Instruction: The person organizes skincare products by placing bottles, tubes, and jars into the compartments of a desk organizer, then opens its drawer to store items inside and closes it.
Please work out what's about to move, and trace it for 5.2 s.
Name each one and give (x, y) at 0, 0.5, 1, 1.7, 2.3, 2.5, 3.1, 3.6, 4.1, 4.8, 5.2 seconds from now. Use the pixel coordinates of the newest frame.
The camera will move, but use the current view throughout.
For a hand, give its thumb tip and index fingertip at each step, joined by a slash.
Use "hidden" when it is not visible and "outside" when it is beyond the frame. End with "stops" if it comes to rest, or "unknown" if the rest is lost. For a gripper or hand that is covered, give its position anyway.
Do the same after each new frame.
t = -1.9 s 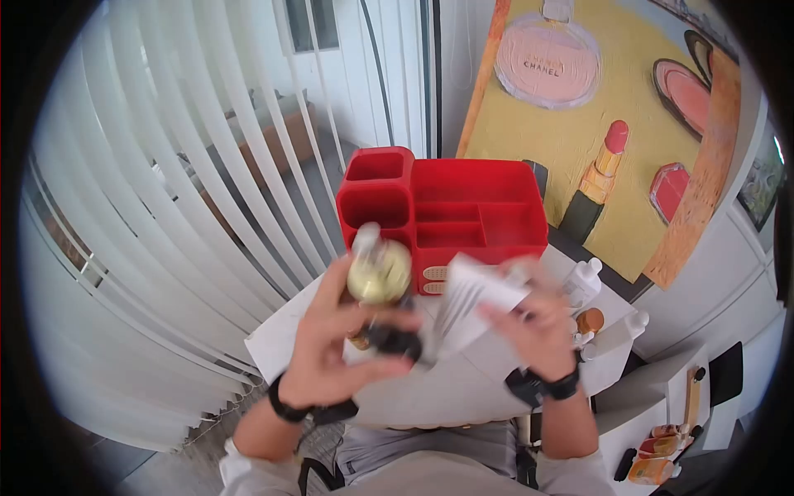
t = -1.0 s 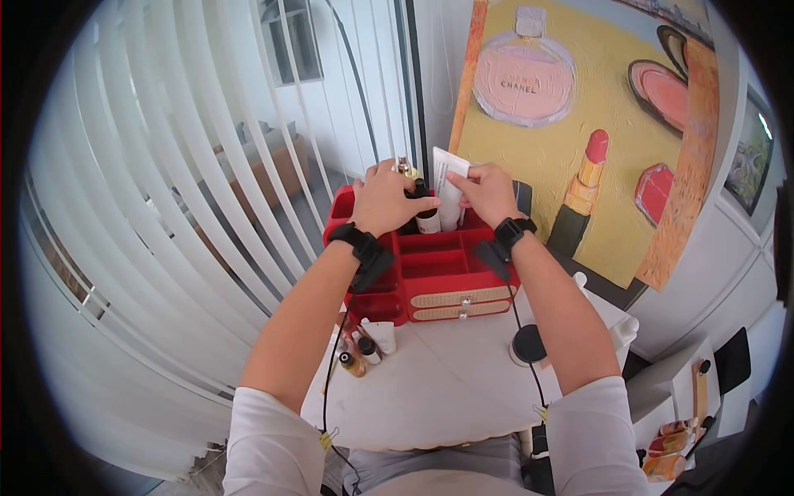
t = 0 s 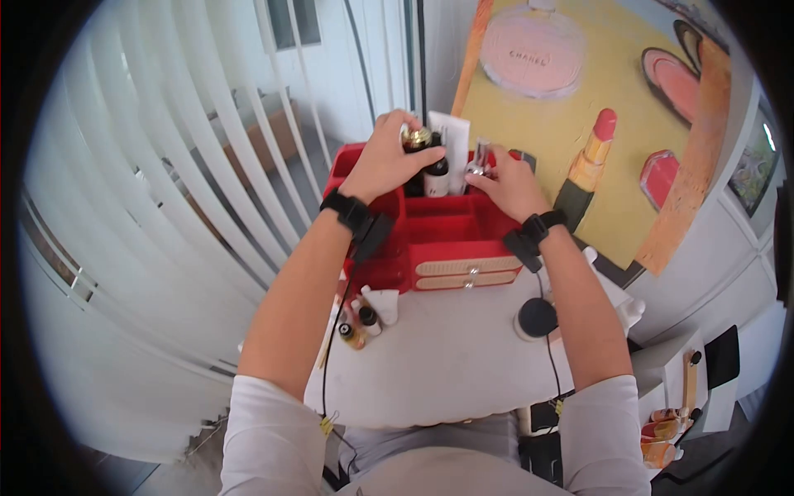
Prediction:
small white tube: (382, 304) (382, 304) (458, 269) (496, 148) (490, 142) stops
small white pump bottle: (344, 319) (344, 319) (344, 319) (344, 319) (344, 319) (344, 319) (344, 319) (344, 319) (344, 319) (364, 345) (417, 211)
amber bottle with black cap: (352, 336) (352, 336) (352, 336) (352, 336) (352, 336) (352, 336) (352, 336) (352, 336) (352, 336) (379, 367) (444, 215)
pale bottle with black cap: (370, 321) (370, 321) (370, 321) (370, 321) (370, 321) (370, 321) (370, 321) (370, 321) (370, 321) (396, 356) (480, 212)
left hand: (438, 154)/(415, 129) (440, 162)/(436, 127) (439, 148)/(432, 107) (469, 126)/(452, 94) (399, 156)/(386, 132) (427, 157)/(417, 129) (444, 149)/(436, 149) (435, 149)/(433, 125) (336, 274)/(342, 259) (384, 381)/(383, 362) (450, 227)/(442, 198)
right hand: (468, 175)/(487, 155) (397, 291)/(396, 261) (476, 255)/(477, 245) (503, 154)/(504, 148) (492, 187)/(492, 162) (491, 190)/(490, 158) (463, 189)/(492, 159) (452, 192)/(491, 161) (449, 247)/(455, 213) (396, 370)/(387, 351) (471, 226)/(474, 197)

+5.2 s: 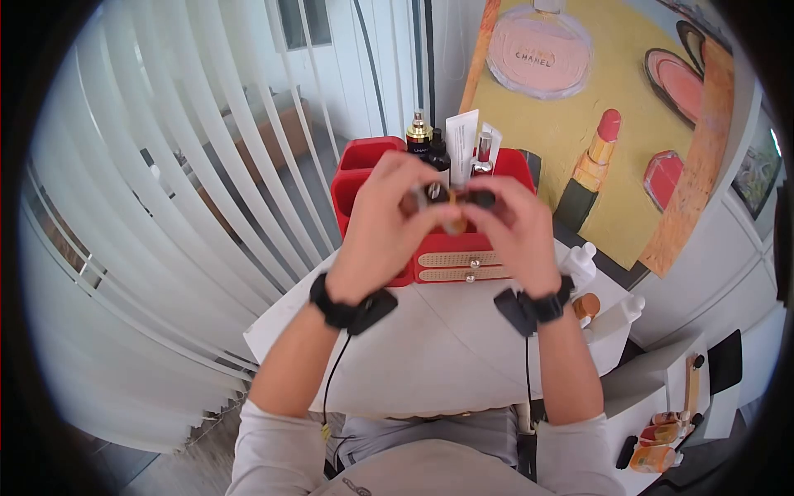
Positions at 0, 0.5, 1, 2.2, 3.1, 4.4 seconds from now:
small white pump bottle: (417, 198) (426, 198) hidden (421, 180) stops
amber bottle with black cap: (443, 203) (442, 180) (443, 180) (443, 190) stops
pale bottle with black cap: (479, 202) (465, 191) stops
coral bottle: hidden hidden hidden (413, 244) (419, 209) (419, 209)
small pink bottle with white cap: (364, 296) (364, 296) (364, 296) (431, 238) (442, 221) (442, 221)
small yellow bottle with white cap: (374, 287) (374, 287) (374, 287) (465, 241) (465, 220) (465, 220)
left hand: (449, 215)/(441, 186) (454, 173)/(433, 160) (449, 182)/(432, 165) (433, 244)/(426, 230) (414, 272)/(412, 262) (423, 298)/(423, 295)
right hand: (470, 215)/(473, 187) (463, 192)/(463, 176) (462, 187)/(466, 174) (465, 247)/(466, 230) (561, 290)/(566, 272) (507, 148)/(516, 136)

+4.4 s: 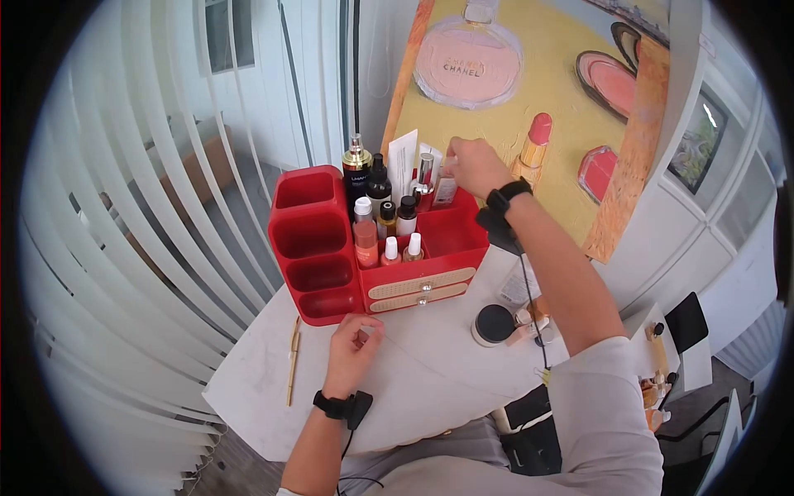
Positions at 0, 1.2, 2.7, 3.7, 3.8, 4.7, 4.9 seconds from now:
small pale pink bottle: (526, 317) (461, 184) (459, 193) stops
small clear bottle with white cap: (519, 335) (519, 335) (515, 349) (377, 332) (369, 328) stops
round jar with black lid: (494, 325) (494, 325) (494, 325) (413, 352) (403, 352) stops
small dark jar with silver lid: (522, 318) (522, 318) (522, 318) (522, 318) (522, 318) (475, 283) (449, 221)
left hand: (381, 331)/(380, 328) (389, 341)/(388, 336) (397, 350)/(394, 340) (395, 340)/(392, 331) (385, 333)/(382, 325) stops
right hand: (446, 167)/(454, 154) (467, 171)/(479, 166) (521, 352)/(519, 344) (415, 377)/(415, 328) (413, 382)/(413, 333) (478, 298)/(483, 264) (448, 230)/(451, 202)

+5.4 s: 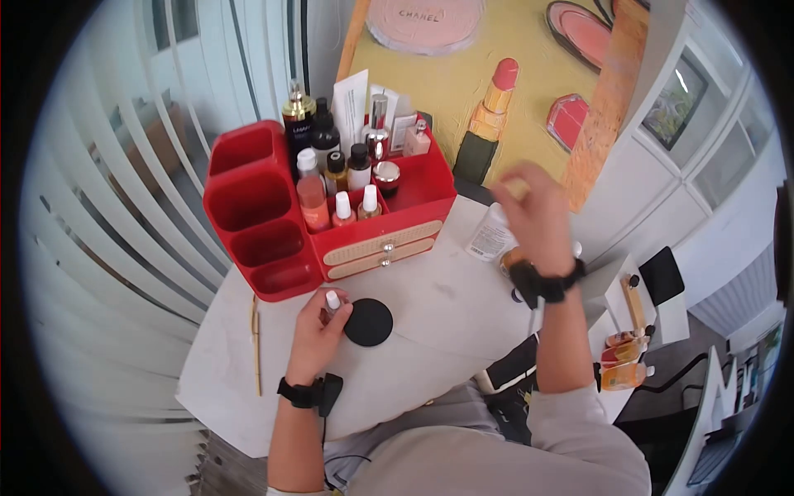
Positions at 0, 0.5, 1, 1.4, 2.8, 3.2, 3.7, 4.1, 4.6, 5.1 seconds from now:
small clear bottle with white cap: (333, 304) (332, 303) (330, 302) (330, 301) (331, 302) (329, 300) (341, 309) (448, 178) (446, 184) (446, 184)
amber jar with bronze lid: (512, 260) (493, 272) (428, 169) (420, 171) stops
tiny jar with white lid: hidden hidden hidden hidden (407, 136) (403, 143) (397, 152) stops
left hand: (348, 307)/(345, 299) (350, 305)/(346, 299) (347, 304)/(344, 297) (348, 305)/(345, 299) (349, 306)/(345, 298) (349, 305)/(343, 298) (351, 320)/(335, 291) (342, 305)/(324, 283) (371, 328)/(354, 293) (380, 351)/(368, 295)
right hand: (495, 192)/(507, 184) (494, 281)/(499, 271) (429, 186)/(432, 146) (496, 241)/(505, 216) (404, 148)/(406, 134) (397, 149)/(399, 145) (340, 319)/(336, 302) (449, 179)/(452, 173) (487, 216)/(519, 192) (485, 237)/(500, 195)

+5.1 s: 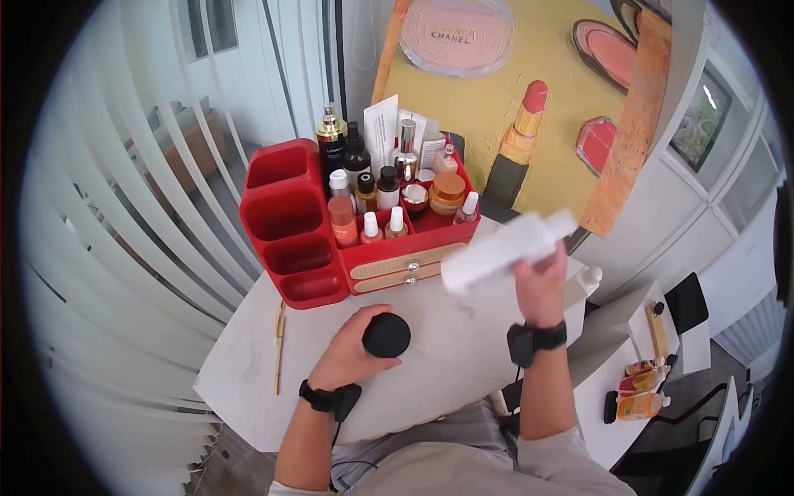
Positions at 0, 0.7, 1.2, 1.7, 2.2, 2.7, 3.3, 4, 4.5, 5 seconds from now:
round jar with black lid: (387, 335) (384, 337) (369, 333) (382, 309) (378, 280) (375, 279) (375, 279) hidden hidden hidden
wide white bottle with printed label: (502, 252) (440, 187) stops
slim white bottle: (583, 284) (583, 284) (583, 284) (583, 284) (583, 284) (573, 286) (398, 305) (408, 276) hidden hidden
lower red drawer with woven front: (407, 277) (407, 277) (410, 284) (430, 338) (422, 327) (422, 327) (422, 327) (413, 292) (408, 276) (408, 276)
thin gold makeup brush: (279, 360) (279, 360) (279, 360) (279, 360) (279, 360) (279, 360) (279, 360) (279, 360) (279, 360) (295, 345)
left hand: (396, 364)/(390, 310) (390, 366)/(381, 302) (376, 367)/(353, 287) (390, 333)/(382, 303) (403, 339)/(399, 318) (386, 341)/(386, 330) (365, 336)/(342, 326) (358, 318)/(347, 323) (275, 327)/(263, 329) (280, 338)/(273, 340)
right hand: (503, 260)/(521, 220) (472, 243)/(479, 232) (417, 291)/(413, 284) (435, 357)/(431, 345) (438, 355)/(437, 340) (555, 289)/(578, 272) (427, 311)/(396, 292) (426, 316)/(423, 305) (458, 269)/(456, 276) (455, 270)/(451, 276)

